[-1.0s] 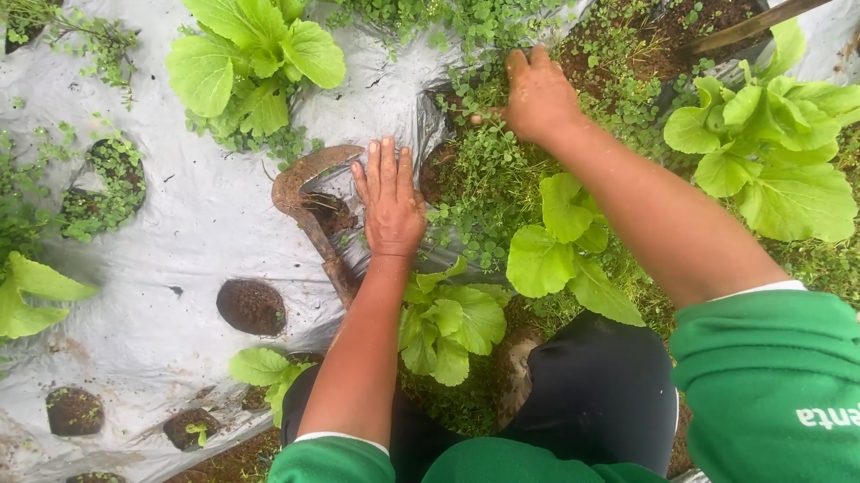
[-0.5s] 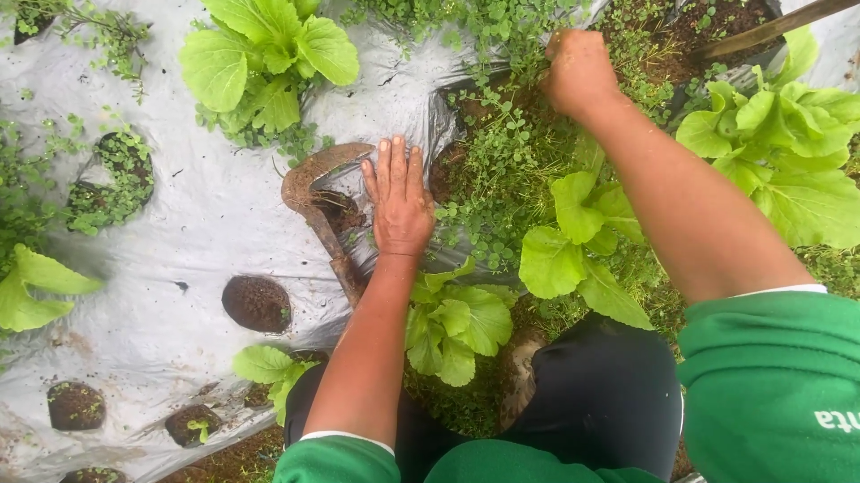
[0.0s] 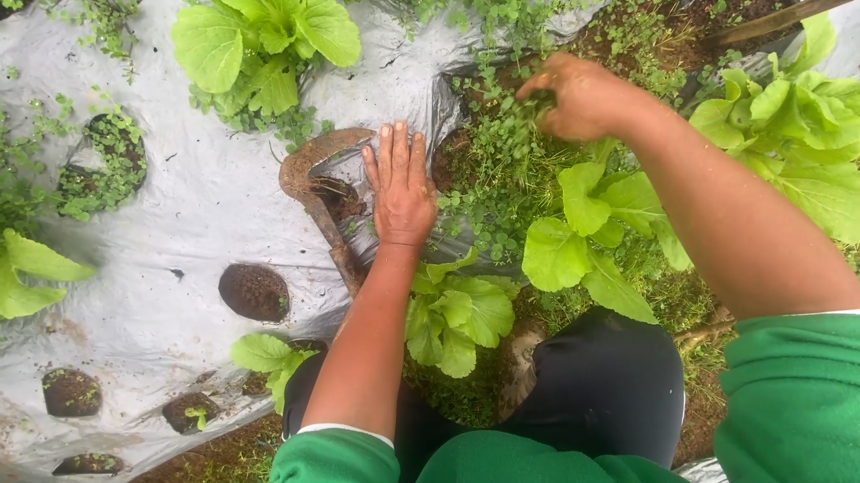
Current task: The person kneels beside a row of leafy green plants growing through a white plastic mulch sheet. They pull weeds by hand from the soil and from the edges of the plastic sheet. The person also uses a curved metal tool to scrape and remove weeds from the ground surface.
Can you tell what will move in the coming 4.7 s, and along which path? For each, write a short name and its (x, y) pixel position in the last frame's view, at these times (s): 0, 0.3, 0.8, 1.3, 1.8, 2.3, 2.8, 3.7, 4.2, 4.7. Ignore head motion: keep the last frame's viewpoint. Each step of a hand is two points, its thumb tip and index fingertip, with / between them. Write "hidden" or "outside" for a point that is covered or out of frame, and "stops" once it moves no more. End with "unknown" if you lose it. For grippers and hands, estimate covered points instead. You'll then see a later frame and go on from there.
large clump of leafy weeds: (513, 137) (491, 178) (516, 135) (521, 161) (550, 109) (725, 348) (812, 309) hidden hidden hidden
small bunch of weed sprigs: hidden hidden hidden hidden hidden (478, 184) (478, 184) (475, 175) (474, 166) (498, 136)
left hand: (423, 182)/(418, 133) (421, 173)/(419, 133) (419, 178)/(419, 132) (420, 178)/(420, 134) (416, 169)/(421, 132) (415, 172)/(422, 131) (427, 175)/(431, 145) stops
right hand: (541, 130)/(530, 90) (498, 202)/(466, 150) (555, 121)/(516, 105) (561, 151)/(514, 108) (604, 103)/(597, 87) (752, 358)/(725, 317) (611, 370)/(602, 359) (515, 175)/(505, 181) (507, 197)/(479, 147) (527, 153)/(513, 153)

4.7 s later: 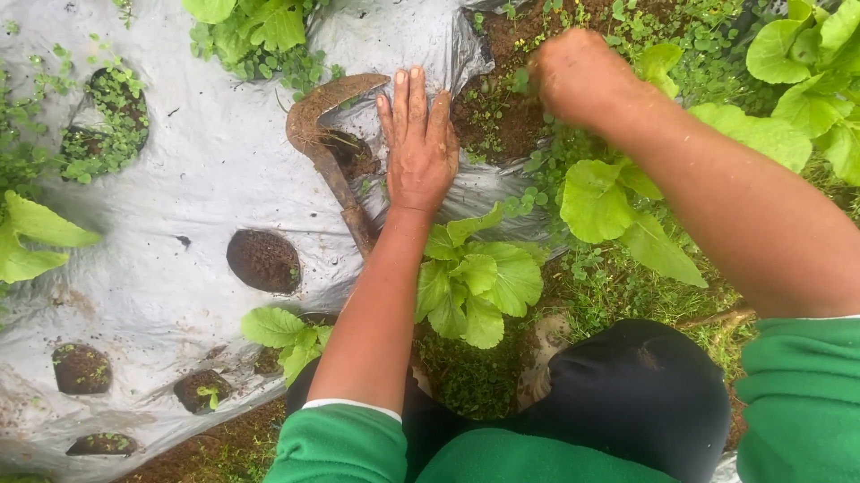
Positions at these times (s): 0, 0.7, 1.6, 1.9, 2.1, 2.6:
small bunch of weed sprigs: (524, 81) (491, 98) (476, 132) (485, 124) (534, 62) (583, 44)
right hand: (558, 94)/(541, 96) (509, 111)/(494, 106) (488, 151)/(464, 112) (517, 119)/(510, 126) (557, 86)/(539, 85) (567, 84)/(576, 55)

